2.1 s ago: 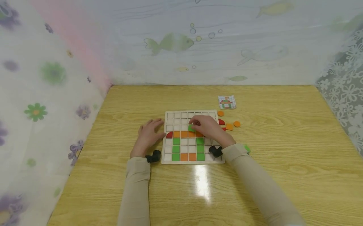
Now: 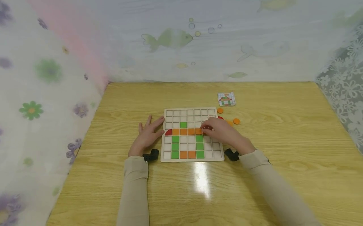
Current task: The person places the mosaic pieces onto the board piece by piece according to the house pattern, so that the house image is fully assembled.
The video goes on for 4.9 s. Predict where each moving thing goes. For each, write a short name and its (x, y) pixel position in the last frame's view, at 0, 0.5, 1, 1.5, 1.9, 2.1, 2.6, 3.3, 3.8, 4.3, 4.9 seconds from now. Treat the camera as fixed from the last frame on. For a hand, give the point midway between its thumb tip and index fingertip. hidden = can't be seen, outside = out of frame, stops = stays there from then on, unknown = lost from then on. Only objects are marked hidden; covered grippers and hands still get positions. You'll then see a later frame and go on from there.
green square tile: hidden hidden (245, 145) (245, 146) (245, 147) (246, 146) (242, 144) (228, 139) (213, 131) (198, 126) (191, 125)
right hand: (201, 131) (221, 136) (240, 144) (245, 147) (245, 147) (246, 147) (240, 143) (226, 137) (212, 130) (195, 123) (189, 123)

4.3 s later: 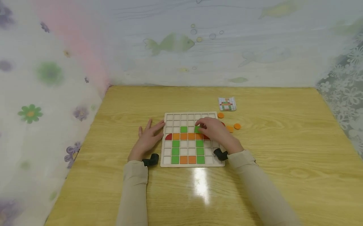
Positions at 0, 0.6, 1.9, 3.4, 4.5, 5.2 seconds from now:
green square tile: (198, 130) (191, 130) stops
red quarter-circle tile: (223, 132) (223, 132) hidden (222, 134) (213, 130) (193, 128)
right hand: (195, 128) (190, 127) (208, 128) (219, 135) (207, 131) (187, 131)

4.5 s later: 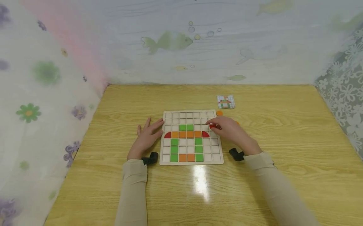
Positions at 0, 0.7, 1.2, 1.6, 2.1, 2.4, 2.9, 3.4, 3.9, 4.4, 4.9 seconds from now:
red quarter-circle tile: (213, 126) (193, 125) (177, 124) (175, 127) stops
right hand: (207, 128) (187, 127) (174, 123) (172, 126) (173, 127) (175, 125) (186, 122) (205, 119) (218, 121) stops

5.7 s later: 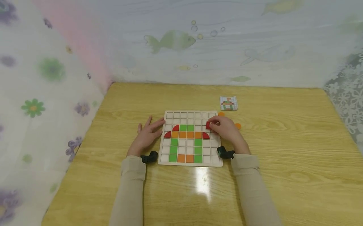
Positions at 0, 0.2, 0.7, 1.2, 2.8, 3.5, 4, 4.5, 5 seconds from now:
red quarter-circle tile: (209, 126) (205, 126) (198, 127) stops
orange square tile: (228, 128) (228, 128) (228, 128) (228, 128) (228, 128) (227, 126) (223, 124) (215, 121) (203, 122)
right hand: (207, 124) (203, 124) (197, 126) (197, 128) (223, 122) (225, 127) (221, 123) (213, 120) (201, 120)

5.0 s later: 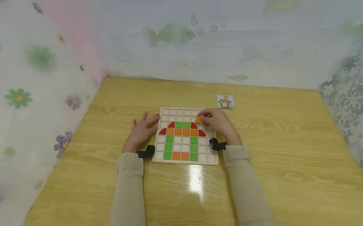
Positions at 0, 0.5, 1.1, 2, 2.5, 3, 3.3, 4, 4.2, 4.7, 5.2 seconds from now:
orange square tile: (199, 119) (192, 117) (187, 119) stops
orange round tile: (231, 125) (231, 125) (231, 125) (231, 125) (231, 125) (231, 125) (230, 124) (227, 120) (227, 119) (221, 112) (208, 114)
right hand: (198, 117) (190, 115) (186, 117) (194, 117) (210, 114) (224, 119) (228, 124) (224, 120) (224, 118) (218, 112) (206, 113)

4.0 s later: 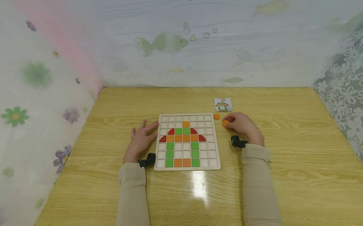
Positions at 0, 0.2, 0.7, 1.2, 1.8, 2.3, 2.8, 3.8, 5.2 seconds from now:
orange round tile: (225, 123) (225, 121) (218, 115) (206, 118) (197, 117) (189, 117) (187, 118) stops
right hand: (222, 123) (222, 121) (216, 116) (204, 117) (195, 116) (188, 115) (187, 116) (192, 113) (216, 115)

